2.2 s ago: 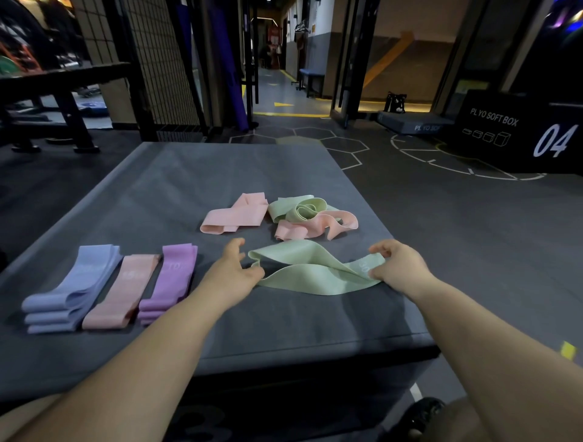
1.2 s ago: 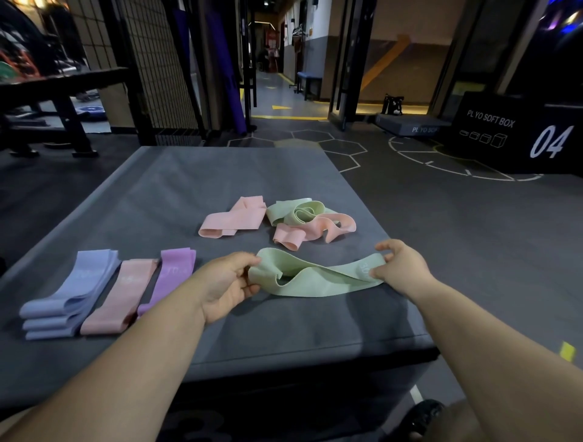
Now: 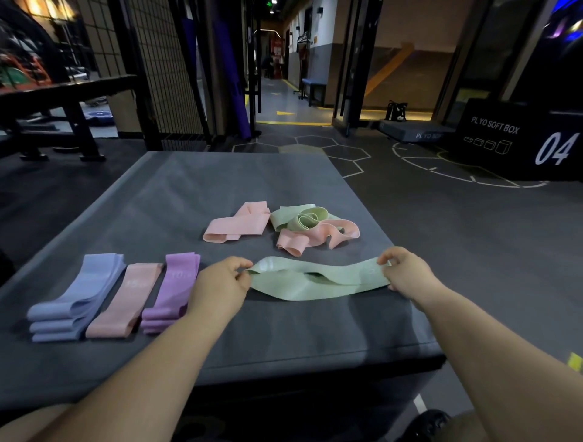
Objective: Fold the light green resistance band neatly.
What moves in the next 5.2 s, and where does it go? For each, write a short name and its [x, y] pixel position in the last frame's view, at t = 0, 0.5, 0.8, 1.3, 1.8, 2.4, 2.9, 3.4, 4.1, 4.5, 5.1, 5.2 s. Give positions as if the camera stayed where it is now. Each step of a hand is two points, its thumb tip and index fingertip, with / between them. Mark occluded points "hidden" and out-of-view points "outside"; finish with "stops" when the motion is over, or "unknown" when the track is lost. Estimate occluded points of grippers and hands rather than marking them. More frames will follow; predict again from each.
light green resistance band: [317, 281] [317, 275] [311, 276] [312, 278] [317, 289] [309, 293] [300, 293] [310, 292] [306, 293] [324, 288] [330, 287] [284, 298]
left hand: [244, 272]/[251, 262] [249, 266]/[251, 263] [243, 256]/[245, 259] [243, 267]/[241, 264] [243, 281]/[241, 277] [271, 289]/[271, 268] [283, 301]/[276, 271] [282, 301]/[276, 272] [249, 291]/[241, 282] [249, 284]/[242, 272] [251, 305]/[252, 264] [265, 313]/[251, 264]
right hand: [392, 268]/[378, 264] [374, 282]/[367, 258] [371, 252]/[372, 258] [379, 266]/[381, 261] [386, 267]/[392, 274] [348, 271]/[345, 259] [303, 310]/[295, 274] [352, 294]/[355, 263] [325, 279]/[318, 268] [271, 294]/[269, 292] [269, 258]/[270, 269] [266, 257]/[263, 264]

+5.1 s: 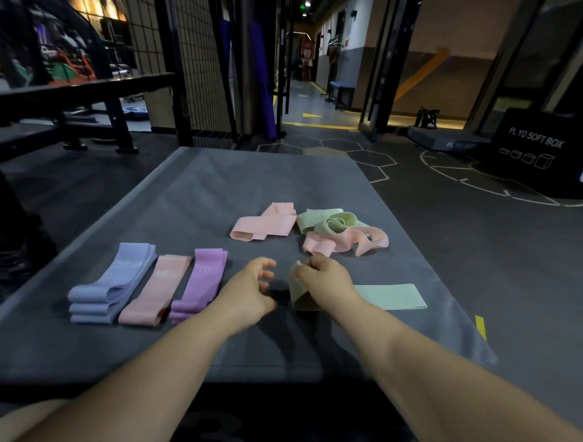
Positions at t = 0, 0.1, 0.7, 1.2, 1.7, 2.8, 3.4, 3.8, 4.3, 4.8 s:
light green resistance band: [357, 296] [309, 303] [312, 279] [334, 289] [334, 294] [335, 297] [327, 283] [326, 277] [327, 291] [327, 290]
left hand: [275, 307]/[278, 266] [290, 316]/[278, 266] [292, 306]/[287, 272] [307, 307]/[298, 268] [308, 311]/[297, 274] [304, 302]/[292, 296] [295, 288]/[296, 274] [291, 276]/[295, 269] [285, 300]/[304, 293] [298, 299]/[312, 275]
right hand: [297, 261]/[296, 272] [294, 260]/[290, 266] [327, 251]/[323, 247] [366, 271]/[370, 278] [370, 284]/[376, 288] [368, 289]/[373, 285] [366, 281]/[360, 275] [365, 279]/[358, 271] [361, 285]/[349, 282] [358, 289]/[343, 268]

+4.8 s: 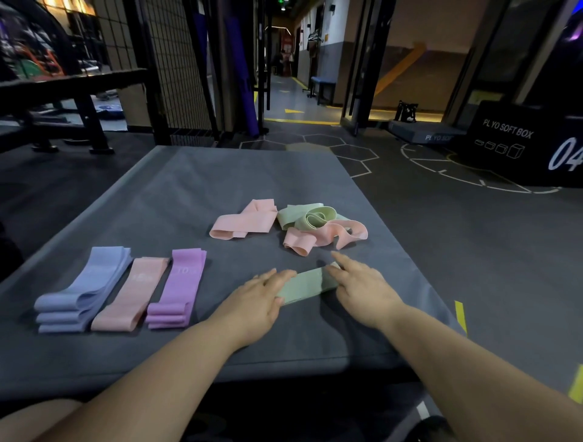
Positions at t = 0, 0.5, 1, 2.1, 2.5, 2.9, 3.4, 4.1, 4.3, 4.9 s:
light green resistance band: [308, 284] [307, 285] [306, 285] [306, 280] [292, 264] [229, 253] [90, 246] [50, 285] [53, 283] [59, 282]
left hand: [279, 294]/[293, 270] [289, 306]/[293, 274] [289, 296]/[295, 273] [277, 281]/[268, 276] [267, 279]/[259, 274] [191, 270]/[187, 275] [40, 266]/[21, 283] outside outside outside
right hand: [339, 281]/[324, 261] [322, 293]/[328, 260] [322, 294]/[328, 261] [341, 271]/[344, 278] [325, 247]/[320, 251] [259, 224]/[260, 231] [121, 218]/[116, 215] [69, 253]/[62, 255] [77, 249]/[68, 254] [78, 245]/[73, 242]

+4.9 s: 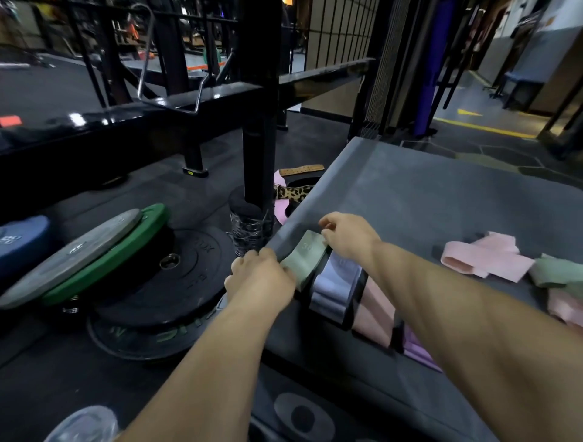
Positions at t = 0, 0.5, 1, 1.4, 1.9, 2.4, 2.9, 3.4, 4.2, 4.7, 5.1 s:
pink resistance band: [569, 311] [569, 311] [569, 311] [569, 311] [569, 311] [580, 313] outside outside [568, 387] [567, 390] [563, 385]
left hand: [279, 264]/[271, 257] [285, 276]/[295, 265] [297, 257]/[301, 235] [431, 286]/[430, 275] [570, 361]/[558, 336] outside/[569, 341] outside outside [541, 328]/[545, 327] [573, 406]/[562, 363] [549, 394]/[540, 368]
right hand: [325, 230]/[317, 225] [318, 245]/[307, 229] [335, 241]/[325, 223] [507, 314]/[468, 282] outside outside outside outside outside outside outside

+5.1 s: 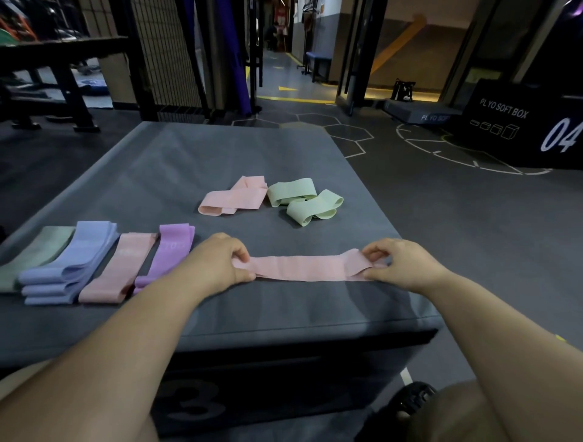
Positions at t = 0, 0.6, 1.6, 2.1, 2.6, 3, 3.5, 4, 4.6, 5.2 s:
pink resistance band: [308, 268] [313, 269] [319, 235] [318, 245] [317, 262] [316, 264] [315, 264] [311, 270] [304, 270] [305, 269]
left hand: [255, 276]/[248, 261] [245, 256]/[241, 260] [241, 239]/[247, 241] [237, 234]/[244, 232] [237, 254]/[245, 252] [249, 246]/[242, 259] [249, 255]/[247, 251] [241, 272]/[244, 254] [275, 261]/[275, 243] [277, 272]/[274, 244]
right hand: [360, 273]/[361, 255] [372, 252]/[376, 266] [388, 237]/[382, 235] [402, 233]/[397, 236] [382, 245]/[394, 252] [381, 239]/[389, 253] [379, 242]/[388, 245] [375, 246]/[384, 248] [314, 258]/[310, 247] [304, 277]/[307, 247]

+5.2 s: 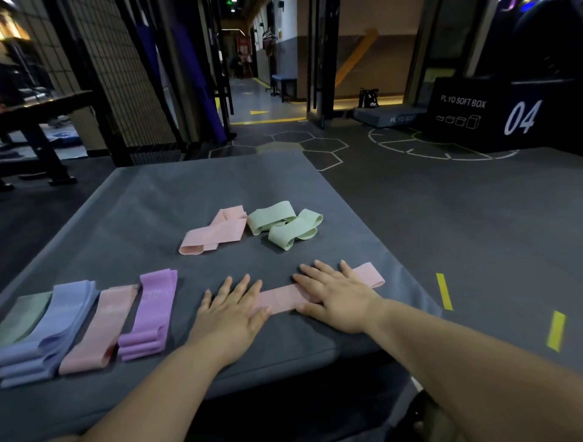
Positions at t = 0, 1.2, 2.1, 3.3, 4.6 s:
left hand: [265, 303]/[259, 274] [225, 304]/[214, 300] [272, 327]/[256, 271] [277, 310]/[264, 272] [282, 311]/[276, 271]
right hand: [293, 304]/[293, 271] [281, 298]/[271, 294] [264, 279]/[273, 286] [323, 270]/[322, 269] [330, 283]/[332, 271]

